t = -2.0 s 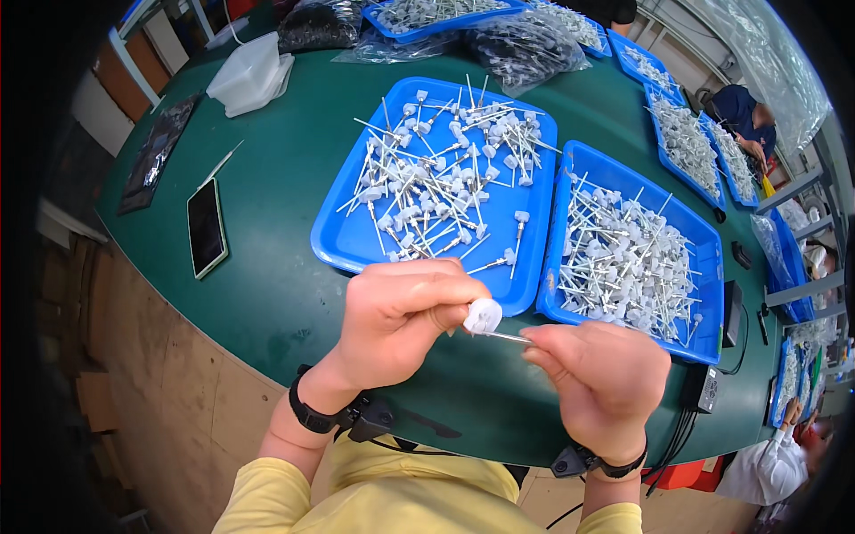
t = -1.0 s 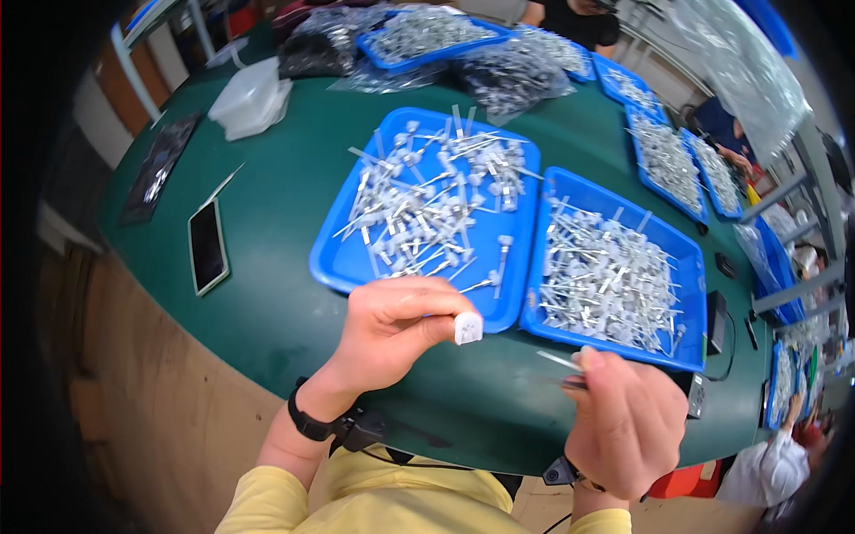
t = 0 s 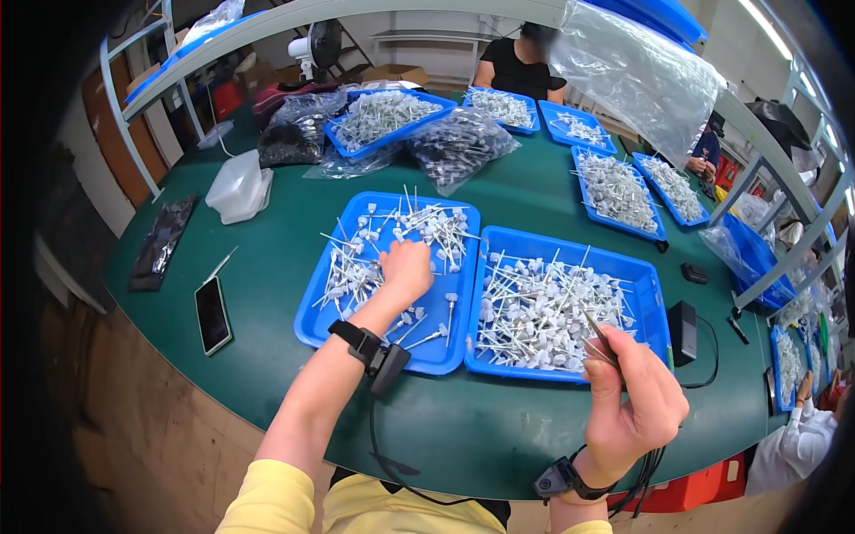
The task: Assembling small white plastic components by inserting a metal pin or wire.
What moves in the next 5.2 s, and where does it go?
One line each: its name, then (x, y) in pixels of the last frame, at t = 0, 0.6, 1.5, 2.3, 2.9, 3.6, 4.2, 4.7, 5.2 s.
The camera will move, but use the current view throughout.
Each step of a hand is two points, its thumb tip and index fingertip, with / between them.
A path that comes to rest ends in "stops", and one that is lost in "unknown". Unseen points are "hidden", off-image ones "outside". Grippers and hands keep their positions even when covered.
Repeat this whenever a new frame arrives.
metal tweezers: (603, 344) (444, 378) (429, 380) (431, 378) (429, 400) stops
white plastic component with metal pin: hidden (397, 354) (407, 375) (410, 368) (401, 381) (404, 377) (389, 363) (405, 384) (409, 385)
left hand: (420, 272)/(417, 263) (389, 351)/(382, 336) (401, 370)/(398, 352) (398, 364)/(397, 348) (400, 370)/(403, 366) (401, 369)/(401, 359) (384, 352)/(389, 348) (400, 371)/(404, 367) (404, 375)/(409, 369)
right hand: (578, 352)/(607, 324) (454, 392)/(456, 359) (455, 386)/(446, 368) (452, 385)/(452, 371) (436, 412)/(436, 388) (443, 402)/(440, 378) (437, 409)/(437, 383) (439, 409)/(439, 387) (442, 409)/(441, 392)

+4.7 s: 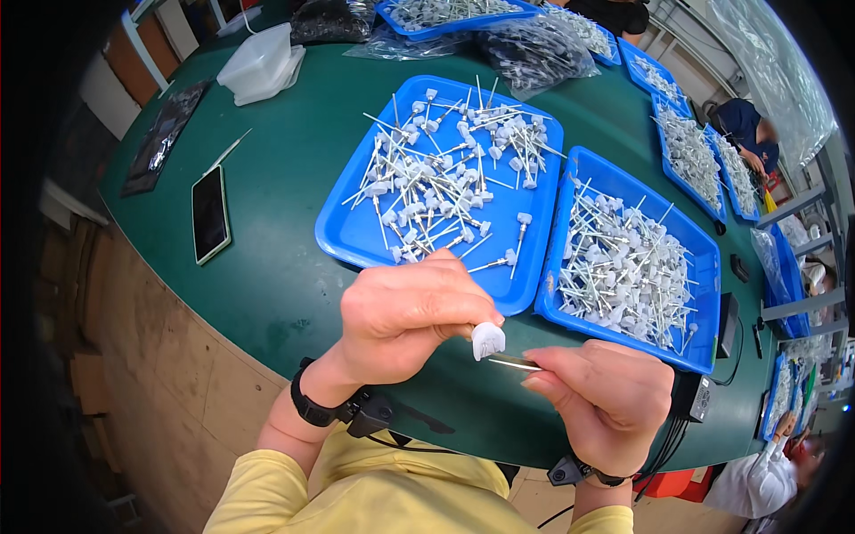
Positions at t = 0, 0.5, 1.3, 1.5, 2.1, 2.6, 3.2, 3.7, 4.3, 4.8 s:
metal tweezers: (518, 364) (515, 363) (523, 355) (517, 359) (512, 367) (510, 363) (514, 351) (516, 337) (522, 350) (530, 351)
white plastic component with metal pin: (488, 340) (491, 341) (494, 337) (494, 337) (489, 348) (488, 345) (496, 328) (491, 305) (491, 327) (490, 330)
left hand: (481, 319)/(492, 317) (484, 325)/(495, 319) (480, 326)/(499, 314) (482, 329)/(498, 316) (479, 337)/(495, 327) (477, 335)/(494, 321) (485, 330)/(494, 317) (475, 303)/(491, 286) (476, 319)/(495, 311) (477, 322)/(494, 313)
right hand: (526, 380)/(539, 353) (527, 378)/(534, 358) (542, 372)/(544, 353) (534, 377)/(541, 356) (521, 382)/(529, 366) (519, 382)/(528, 362) (526, 368)/(536, 348) (528, 358)/(537, 342) (548, 368)/(547, 342) (540, 370)/(554, 351)

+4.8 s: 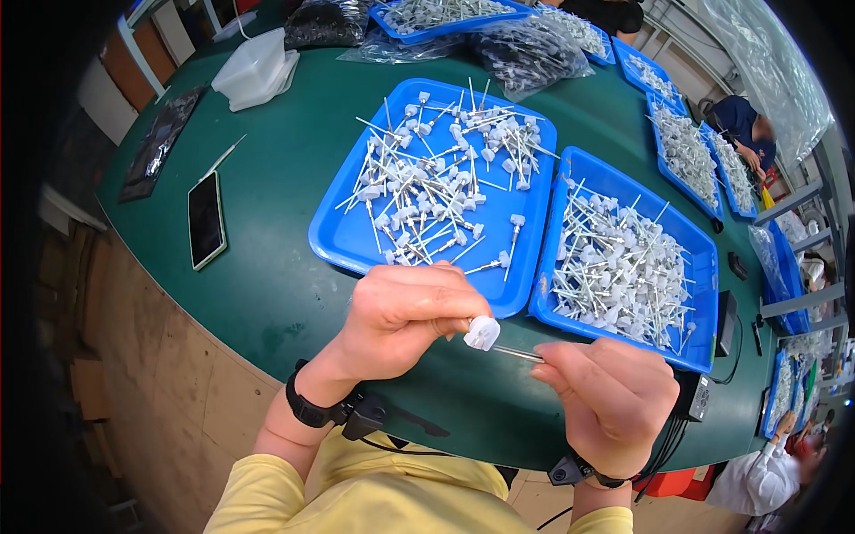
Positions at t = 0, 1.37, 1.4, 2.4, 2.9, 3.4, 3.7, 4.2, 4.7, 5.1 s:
metal tweezers: (522, 354) (498, 357) (497, 357) (505, 329) (508, 361) (497, 356) (504, 347) (503, 346) (506, 336) (505, 353)
white plastic component with metal pin: (482, 332) (479, 336) (479, 336) (489, 302) (470, 305) (477, 329) (473, 320) (477, 317) (481, 305) (485, 331)
left hand: (469, 325)/(486, 316) (480, 332)/(482, 320) (480, 332)/(482, 320) (477, 314)/(493, 296) (466, 307)/(480, 295) (475, 326)/(486, 316) (468, 316)/(481, 308) (468, 311)/(478, 303) (466, 303)/(475, 295) (475, 325)/(482, 318)
right hand: (532, 372)/(546, 353) (505, 377)/(517, 357) (505, 377)/(517, 357) (534, 348)/(535, 322) (524, 367)/(536, 347) (509, 363)/(515, 347) (518, 360)/(522, 332) (520, 357)/(523, 330) (520, 354)/(523, 327) (521, 365)/(523, 338)

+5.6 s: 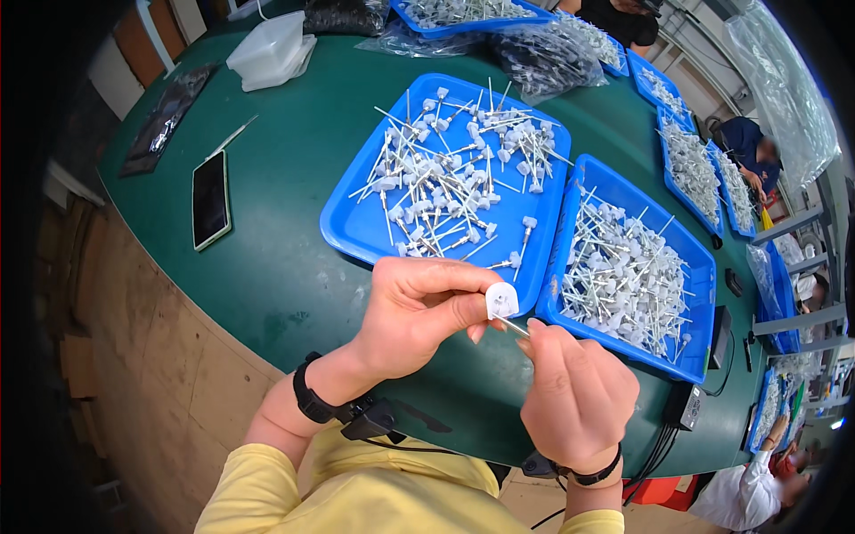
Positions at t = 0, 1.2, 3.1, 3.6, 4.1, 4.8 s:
metal tweezers: (517, 330) (521, 343) (524, 328) (531, 359) (526, 343) (530, 340)
white plastic component with metal pin: (501, 300) (491, 317) (497, 309) (486, 308) (493, 319) (499, 318)
left hand: (494, 302)/(504, 295) (483, 310)/(490, 300) (487, 310)/(502, 305) (474, 307)/(494, 297) (486, 316)/(489, 307) (486, 316)/(496, 307)
right hand: (532, 344)/(545, 319) (529, 355)/(542, 341) (552, 349)/(553, 316) (538, 362)/(556, 339) (533, 350)/(549, 332) (537, 352)/(551, 336)

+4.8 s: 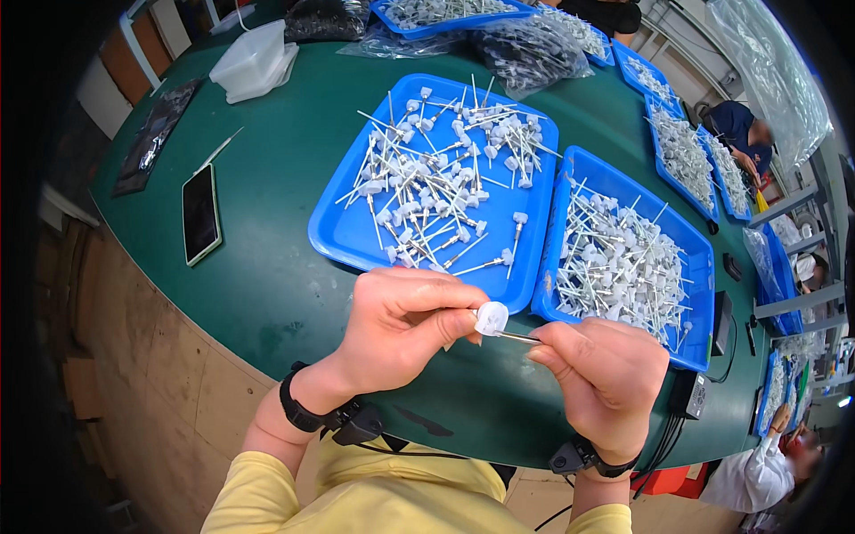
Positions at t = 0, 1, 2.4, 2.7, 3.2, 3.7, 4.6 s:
metal tweezers: (524, 339) (521, 338) (553, 351) hidden hidden hidden (720, 370)
white plastic component with metal pin: (490, 318) (489, 319) (482, 343) hidden hidden hidden (658, 419)
left hand: (477, 316)/(487, 306) (474, 314)/(484, 307) (470, 330)/(479, 318) (397, 295)/(394, 290) (391, 261)/(399, 251) (411, 273)/(414, 269) (644, 427)/(651, 409)
right hand: (532, 350)/(545, 334) (533, 352)/(542, 333) (495, 352)/(484, 332) (434, 328)/(431, 343) (428, 318)/(421, 319) (418, 291)/(417, 297) (677, 397)/(681, 380)

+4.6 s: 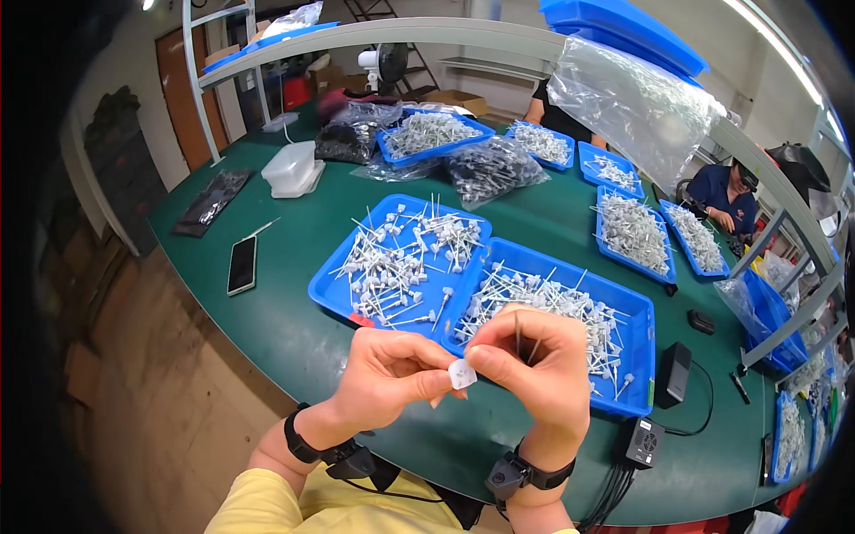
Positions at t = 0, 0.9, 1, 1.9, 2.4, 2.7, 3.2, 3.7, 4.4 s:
metal tweezers: (525, 342) (404, 365) (392, 372) (521, 391) (475, 416) (448, 419) (427, 430) (437, 424) (408, 326)
white plastic component with metal pin: (462, 374) (360, 378) (347, 377) hidden hidden hidden hidden hidden hidden
left hand: (448, 377)/(459, 369) (372, 388)/(380, 391) (366, 390)/(371, 395) (524, 294)/(544, 277) (375, 289)/(388, 275) (417, 277)/(434, 276) (419, 277)/(424, 280) (422, 256)/(430, 255) (376, 320)/(383, 318)
right hand: (468, 352)/(473, 341) (353, 371)/(364, 364) (344, 378)/(355, 368) (503, 376)/(504, 382) (462, 406)/(469, 409) (447, 416)/(453, 414) (429, 428)/(433, 423) (431, 424)/(439, 411) (398, 345)/(405, 299)

